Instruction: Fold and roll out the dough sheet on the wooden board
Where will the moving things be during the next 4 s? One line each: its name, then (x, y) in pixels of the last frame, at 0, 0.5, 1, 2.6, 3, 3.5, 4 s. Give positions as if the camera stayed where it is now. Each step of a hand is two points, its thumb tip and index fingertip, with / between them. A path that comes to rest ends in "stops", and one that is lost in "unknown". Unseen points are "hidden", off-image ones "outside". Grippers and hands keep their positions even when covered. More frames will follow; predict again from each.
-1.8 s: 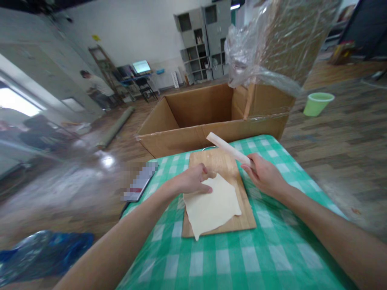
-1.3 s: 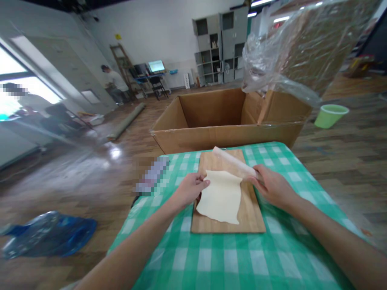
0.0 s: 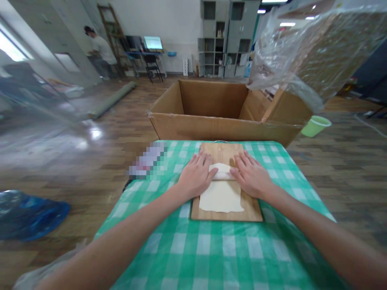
wooden rolling pin: (222, 176) (223, 181) (219, 166) (222, 171) (224, 165) (225, 164) (226, 161)
left hand: (216, 170)/(213, 159) (218, 178)/(213, 162) (217, 153)/(220, 147) (219, 155)/(221, 148) (222, 162)/(213, 149) (223, 154)/(223, 149) (225, 153)/(221, 143)
right hand: (231, 171)/(234, 157) (233, 181)/(234, 164) (227, 161)/(229, 153) (225, 175)/(229, 159) (229, 154)/(230, 147) (234, 161)/(234, 153) (234, 156)/(232, 149)

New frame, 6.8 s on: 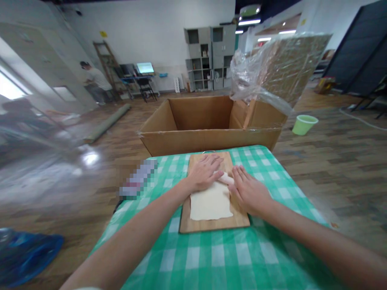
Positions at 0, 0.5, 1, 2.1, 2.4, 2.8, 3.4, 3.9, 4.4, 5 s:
wooden rolling pin: (224, 179) (223, 164) (221, 164) (214, 176) (214, 180) (216, 174) (217, 177) (216, 173) (218, 178) (222, 181)
left hand: (223, 173)/(225, 161) (223, 154)/(221, 150) (215, 156)/(213, 150) (207, 171)/(206, 160) (204, 169)/(206, 158) (212, 159)/(213, 155) (209, 172)/(203, 158) (217, 154)/(214, 148) (210, 171)/(208, 162) (224, 190)/(212, 171)
right hand: (229, 185)/(231, 170) (230, 156)/(234, 156) (230, 154)/(239, 162) (222, 170)/(224, 158) (222, 188)/(224, 170) (226, 172)/(226, 165) (228, 172)/(228, 160) (229, 175)/(229, 166) (234, 172)/(234, 161) (233, 172)/(235, 162)

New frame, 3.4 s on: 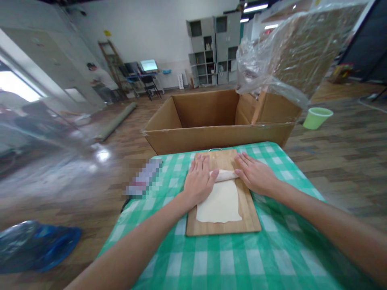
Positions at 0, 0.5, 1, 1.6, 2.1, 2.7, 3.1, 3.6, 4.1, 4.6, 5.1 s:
pale dough sheet: (219, 198) (219, 198) (219, 198) (219, 198) (219, 198) (219, 198) (219, 198) (216, 199) (221, 199) (215, 178) (216, 173)
wooden rolling pin: (224, 176) (223, 171) (225, 176) (229, 180) (231, 179) (243, 185) (236, 184) (216, 162) (224, 167) (228, 161) (218, 185)
left hand: (215, 170)/(209, 156) (223, 151)/(220, 145) (216, 169)/(214, 160) (232, 190)/(218, 170) (247, 212)/(228, 178) (265, 243)/(246, 195) (207, 206)/(206, 191) (208, 213)/(195, 214) (210, 210)/(198, 206) (201, 170)/(202, 172) (208, 164)/(210, 163)
right hand: (236, 171)/(236, 158) (237, 174)/(236, 164) (242, 171)/(241, 159) (241, 170)/(243, 160) (238, 161)/(238, 150) (250, 170)/(246, 164) (249, 172)/(251, 177) (225, 178)/(237, 176) (241, 183)/(247, 185) (239, 181)/(245, 184) (226, 176)/(238, 179)

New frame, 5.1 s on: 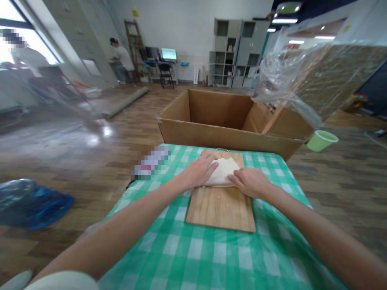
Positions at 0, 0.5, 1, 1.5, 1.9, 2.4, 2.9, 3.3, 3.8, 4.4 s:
wooden rolling pin: (221, 183) (224, 185) (227, 198) (225, 202) (222, 180) (223, 185) (223, 187) (222, 178) (221, 180) (224, 190)
left hand: (216, 161)/(217, 161) (223, 179)/(220, 165) (227, 205)/(224, 181) (214, 197)/(209, 197) (211, 173)/(207, 176) (211, 183)/(209, 184) (212, 187)/(207, 185) (214, 167)/(207, 162) (216, 171)/(211, 156) (219, 195)/(214, 173)
right hand: (230, 176)/(239, 182) (231, 183)/(228, 168) (236, 210)/(233, 185) (239, 199)/(242, 200) (235, 170)/(238, 175) (237, 181)/(239, 183) (237, 185)/(241, 185) (232, 169)/(238, 168) (232, 172)/(231, 162) (235, 192)/(235, 174)

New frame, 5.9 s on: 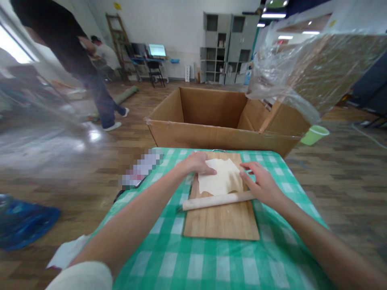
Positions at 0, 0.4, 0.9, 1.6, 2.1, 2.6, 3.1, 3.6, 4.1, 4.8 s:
pale dough sheet: (220, 176) (219, 173) (216, 162) (217, 196) stops
wooden rolling pin: (218, 201) (215, 193) (274, 200) (252, 180) (217, 209) (216, 191) (217, 200) (219, 219) (220, 214) (217, 187)
left hand: (216, 173)/(207, 166) (216, 163)/(217, 158) (215, 150)/(212, 153) (206, 198)/(207, 188) (206, 201)/(209, 186) (213, 171)/(211, 161) (213, 189)/(211, 171) (214, 234)/(215, 199) (214, 223)/(216, 192) (216, 165)/(211, 152)
right hand: (242, 174)/(239, 169) (231, 196)/(231, 188) (285, 219)/(290, 226) (262, 203)/(272, 212) (229, 214)/(235, 210) (226, 179)/(232, 170) (227, 194)/(230, 175) (227, 237)/(231, 198) (226, 231)/(230, 193) (226, 175)/(227, 157)

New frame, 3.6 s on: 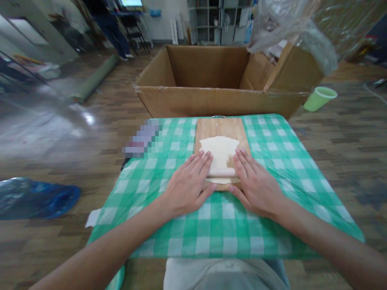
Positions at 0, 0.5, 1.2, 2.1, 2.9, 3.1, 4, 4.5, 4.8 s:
wooden rolling pin: (221, 172) (222, 168) (218, 147) (222, 174) (221, 167) (221, 160) (219, 139) (218, 139) (219, 135)
left hand: (217, 187)/(216, 159) (216, 178)/(217, 153) (216, 128)/(209, 117) (215, 175)/(214, 154) (216, 168)/(214, 146) (216, 154)/(215, 138) (211, 114)/(208, 109) (220, 130)/(216, 113) (221, 125)/(214, 109)
right hand: (229, 188)/(232, 157) (228, 184)/(231, 153) (226, 137)/(227, 121) (227, 187)/(231, 159) (226, 174)/(231, 150) (225, 161)/(230, 141) (225, 124)/(231, 119) (225, 130)/(226, 126) unknown

